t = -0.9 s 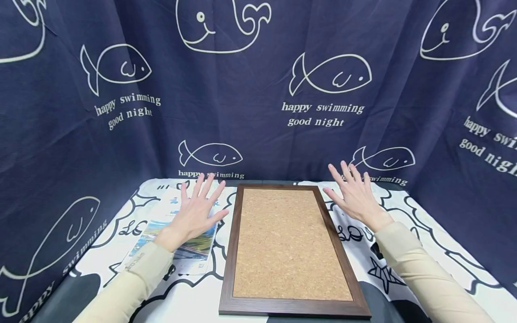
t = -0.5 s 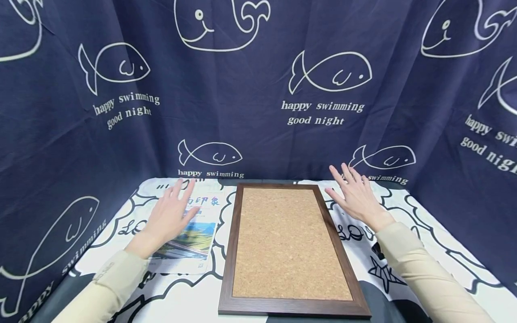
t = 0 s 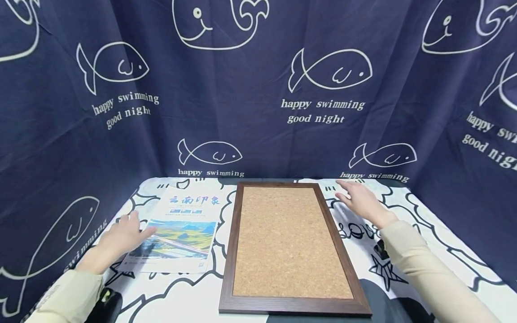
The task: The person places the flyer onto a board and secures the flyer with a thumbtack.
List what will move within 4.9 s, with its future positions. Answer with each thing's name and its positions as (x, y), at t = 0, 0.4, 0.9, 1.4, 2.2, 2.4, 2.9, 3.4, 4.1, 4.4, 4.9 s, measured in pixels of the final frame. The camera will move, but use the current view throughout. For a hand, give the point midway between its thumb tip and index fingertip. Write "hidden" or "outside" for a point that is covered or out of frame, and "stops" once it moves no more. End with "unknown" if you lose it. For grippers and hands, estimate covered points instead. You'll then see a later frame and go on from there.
printed landscape flyer: (179, 228) (179, 228) (178, 227) (179, 226) (182, 219) (183, 213) (198, 199) (228, 198) (261, 211) (271, 219) (281, 229)
left hand: (149, 222) (138, 246) (139, 257) (138, 258) (139, 235) (139, 231) (155, 222) (189, 220) (226, 229) (238, 231) (252, 241)
right hand: (342, 187) (348, 205) (348, 213) stops

